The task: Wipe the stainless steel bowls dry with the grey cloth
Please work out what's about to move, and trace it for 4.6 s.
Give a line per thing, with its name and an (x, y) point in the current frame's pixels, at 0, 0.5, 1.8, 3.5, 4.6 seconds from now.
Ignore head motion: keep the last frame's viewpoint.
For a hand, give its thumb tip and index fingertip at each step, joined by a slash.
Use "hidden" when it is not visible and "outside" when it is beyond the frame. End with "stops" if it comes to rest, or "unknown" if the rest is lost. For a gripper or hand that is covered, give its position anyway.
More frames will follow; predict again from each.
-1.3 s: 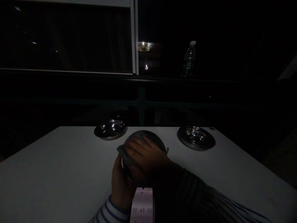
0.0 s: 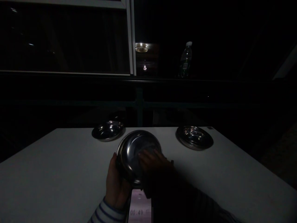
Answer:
grey cloth: (151, 159) (152, 160) (153, 153) (142, 166) (151, 162)
left hand: (123, 152)/(129, 148) (122, 152)/(129, 147) (126, 152)/(134, 149) (128, 153)/(135, 152) (123, 153)/(129, 148)
right hand: (142, 172)/(136, 157) (146, 172)/(140, 161) (147, 165)/(146, 150) (134, 183)/(125, 172) (142, 177)/(137, 165)

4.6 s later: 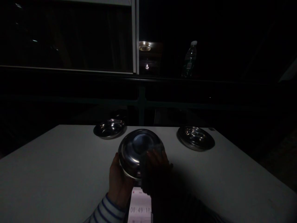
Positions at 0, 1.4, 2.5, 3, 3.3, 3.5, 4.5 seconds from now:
stainless steel bowl: (142, 155) (147, 156) (148, 158) (148, 157) (145, 155) (140, 148) (150, 149)
grey cloth: (153, 162) (138, 153) (181, 134) (185, 146) (188, 153) (188, 154) (193, 151)
left hand: (125, 152)/(131, 147) (129, 153)/(134, 149) (129, 152)/(134, 147) (130, 152)/(134, 148) (126, 147)/(133, 144) (122, 139)/(129, 140) (166, 164)/(158, 161)
right hand: (144, 176)/(138, 164) (128, 171)/(123, 153) (184, 133)/(177, 130) unknown

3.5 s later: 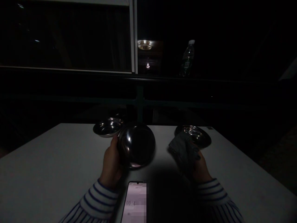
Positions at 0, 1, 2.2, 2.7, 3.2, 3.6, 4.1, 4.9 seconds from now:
stainless steel bowl: (136, 146) (148, 146) (150, 146) stops
grey cloth: (184, 152) (189, 149) (169, 133) (164, 133) (167, 143) (172, 149) (174, 147) (178, 131)
left hand: (120, 136)/(127, 137) (163, 161)/(155, 158) (162, 129)/(158, 134) (159, 127)/(162, 129) (157, 134)/(158, 135) (167, 147)/(167, 137) (167, 132)/(166, 135) (181, 146)/(173, 136)
right hand: (190, 141)/(184, 139) (193, 141)/(186, 139) (175, 131)/(169, 126) (165, 135)/(162, 126) (182, 131)/(176, 132) (186, 136)/(177, 134) (191, 124)/(182, 121) (185, 127)/(185, 113)

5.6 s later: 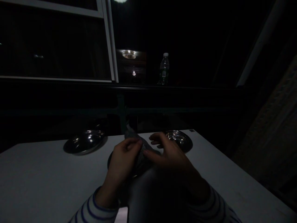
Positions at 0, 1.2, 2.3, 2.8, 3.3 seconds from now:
grey cloth: (140, 152) (145, 145) (155, 156) (136, 156) (147, 154)
left hand: (143, 140)/(142, 142) (119, 136)/(119, 136) (143, 152)/(146, 157) (132, 138)/(137, 140) (140, 151)/(142, 145)
right hand: (145, 152)/(150, 138) (174, 132)/(171, 131) (169, 132)/(166, 137) (152, 171)/(143, 168) (150, 143)/(150, 144)

